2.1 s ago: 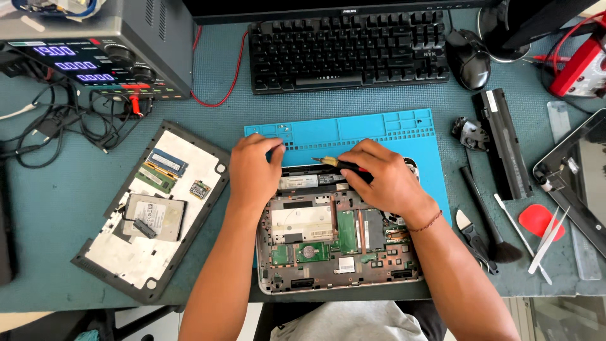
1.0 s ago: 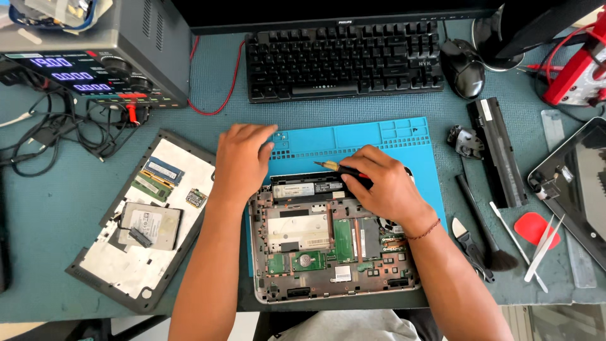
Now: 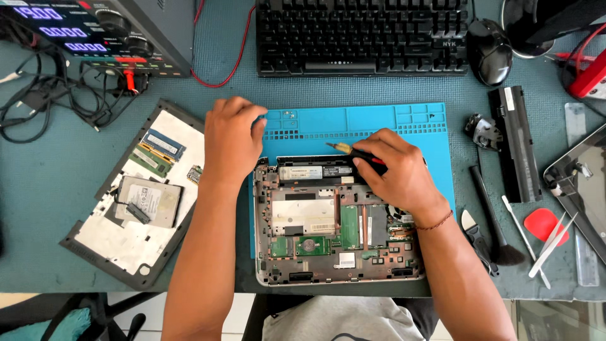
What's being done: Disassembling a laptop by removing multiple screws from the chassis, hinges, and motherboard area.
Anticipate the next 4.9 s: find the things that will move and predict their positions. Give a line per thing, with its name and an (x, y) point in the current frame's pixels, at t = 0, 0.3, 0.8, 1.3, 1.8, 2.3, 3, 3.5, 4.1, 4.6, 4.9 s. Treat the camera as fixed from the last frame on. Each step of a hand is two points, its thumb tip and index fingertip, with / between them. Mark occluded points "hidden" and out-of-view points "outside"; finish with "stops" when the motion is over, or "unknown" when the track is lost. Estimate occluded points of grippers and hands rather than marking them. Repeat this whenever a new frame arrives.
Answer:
black and red screwdriver with yellow collar: (360, 153) (360, 154) (361, 153) (379, 143) (420, 141) (426, 112) (383, 165) (375, 164) (440, 207) (486, 248) (488, 245)
open laptop chassis with exposed motherboard: (338, 222) (338, 222) (338, 222) (338, 222) (339, 219) (340, 208) (342, 202) stops
left hand: (263, 120)/(264, 114) (282, 116)/(287, 116) (280, 109)/(285, 113) (277, 115)/(282, 115) (307, 133)/(310, 129) (334, 153)/(334, 144) (336, 149)/(333, 138) (335, 153)/(333, 141) (369, 211)/(377, 190) (392, 275)/(409, 247) (386, 268)/(409, 246)
right hand: (359, 157)/(354, 146) (359, 158)/(356, 146) (359, 157)/(357, 146) (375, 147)/(378, 149) (405, 173)/(426, 162) (402, 142)/(424, 133) (383, 166)/(369, 159) (377, 163)/(380, 146) (433, 209)/(446, 197) (475, 249)/(481, 242) (479, 248)/(487, 239)

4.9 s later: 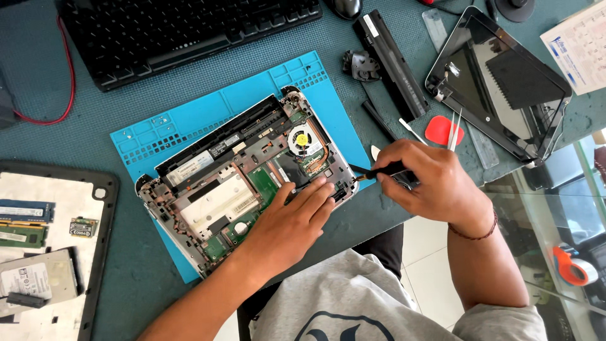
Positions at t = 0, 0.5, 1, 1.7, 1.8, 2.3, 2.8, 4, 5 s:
black and red screwdriver with yellow collar: (383, 170) (376, 176) (367, 182) (365, 183) (365, 184) (364, 182) (363, 182) (363, 180) (368, 183)
left hand: (319, 229)/(328, 201) (318, 225)/(328, 203) (318, 226)/(330, 202) (318, 225)/(332, 203) (316, 225)/(335, 203) (311, 221)/(334, 205) (309, 220)/(336, 205) (308, 221)/(335, 204) (171, 138)/(171, 127)
right hand: (378, 177)/(380, 165) (366, 179)/(367, 175) (375, 193)/(388, 194) (378, 190)/(385, 188) (377, 190)/(388, 186) (373, 185)/(388, 178) (380, 190)/(381, 181) (371, 188)/(378, 173) (368, 190)/(393, 177)

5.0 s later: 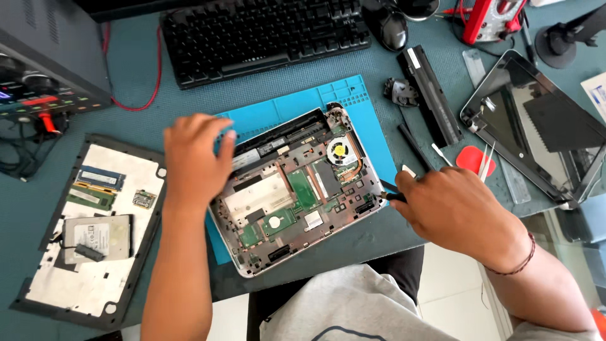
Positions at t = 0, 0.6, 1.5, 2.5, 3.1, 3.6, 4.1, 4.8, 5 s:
black and red screwdriver with yellow collar: (396, 197) (285, 134) (254, 104) (276, 119) (295, 130) (307, 128) (304, 131) stops
left hand: (230, 133)/(231, 124) (218, 124)/(219, 122) (172, 113)/(188, 112) (229, 133)/(231, 122) (248, 143)/(247, 132) (243, 135)/(243, 127) (249, 139)/(257, 137) stops
right hand: (396, 203)/(421, 194) (293, 139)/(290, 128) (254, 101)/(258, 94) (279, 117)/(283, 112) (298, 128)/(302, 124) (308, 126)/(313, 120) stops

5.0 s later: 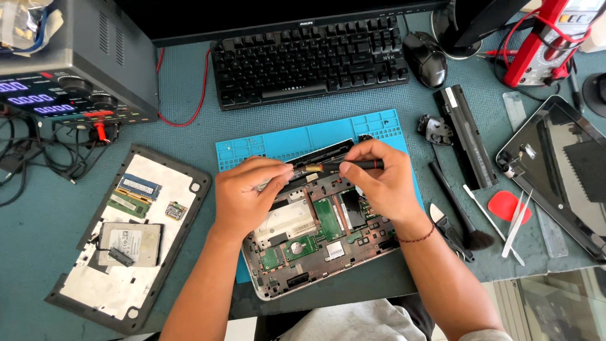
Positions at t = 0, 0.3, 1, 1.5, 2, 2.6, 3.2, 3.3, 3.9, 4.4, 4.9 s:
black and red screwdriver with yellow collar: (340, 167) (342, 168) (341, 171) (340, 169) (337, 169) (331, 173) (335, 168) (339, 166) (406, 219) (439, 251) (418, 251)
left hand: (288, 171)/(292, 169) (291, 175)/(289, 166) (291, 179)/(293, 170) (290, 177)/(290, 170) (284, 168)/(286, 163) (278, 162)/(280, 156) (289, 171)/(292, 162) (292, 172)/(292, 161) (331, 230)/(348, 228) (360, 255)/(384, 255) (364, 252)/(373, 256)
right hand: (342, 162)/(347, 158) (344, 163)/(349, 159) (343, 166)/(348, 163) (341, 166)/(346, 163) (347, 158)/(346, 165) (331, 178)/(340, 169) (341, 170)/(347, 157) (344, 167)/(351, 159) (400, 222)/(407, 215) (437, 251)/(448, 247) (414, 252)/(422, 249)

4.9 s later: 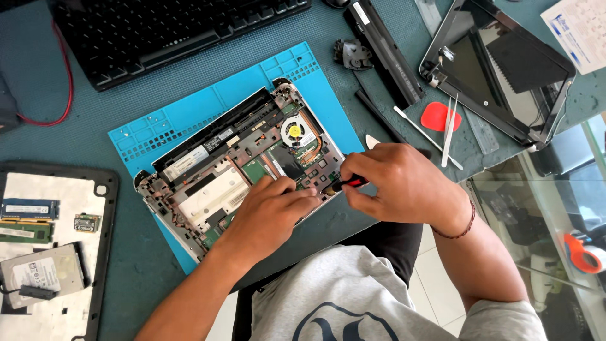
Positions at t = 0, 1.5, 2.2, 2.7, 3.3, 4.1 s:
black and red screwdriver with yellow collar: (347, 184) (354, 171) (346, 178) (337, 184) (341, 186) (323, 195)
left hand: (303, 201)/(313, 203) (300, 204)/(304, 204) (300, 196)/(299, 197) (295, 196)/(293, 199) (300, 209)/(301, 206) (300, 214)/(307, 204)
right hand: (344, 187)/(350, 181) (357, 175)/(359, 162) (349, 181)/(353, 172) (334, 186)/(333, 180) (342, 189)/(346, 181) (327, 198)/(347, 195)

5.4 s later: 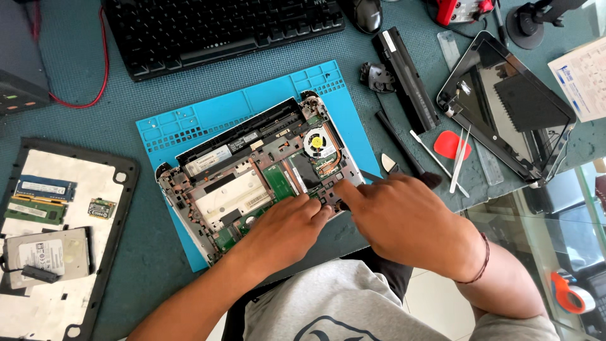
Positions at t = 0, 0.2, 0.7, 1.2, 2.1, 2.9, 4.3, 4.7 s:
black and red screwdriver with yellow collar: (344, 206) (346, 201) (344, 206) (345, 209) (345, 205) (316, 127) (293, 140) (295, 139)
left hand: (314, 222)/(324, 211) (313, 223)/(323, 212) (313, 223)/(324, 211) (312, 223)/(325, 212) (312, 223)/(324, 212) (252, 165)/(267, 158) (234, 143)/(241, 133) (233, 145)/(236, 133)
right hand: (356, 216)/(359, 205) (351, 207)/(372, 204) (352, 220)/(363, 207) (366, 224)/(364, 204) (359, 212)/(367, 207) (321, 136)/(320, 131) (299, 142)/(299, 137) (301, 140)/(302, 135)

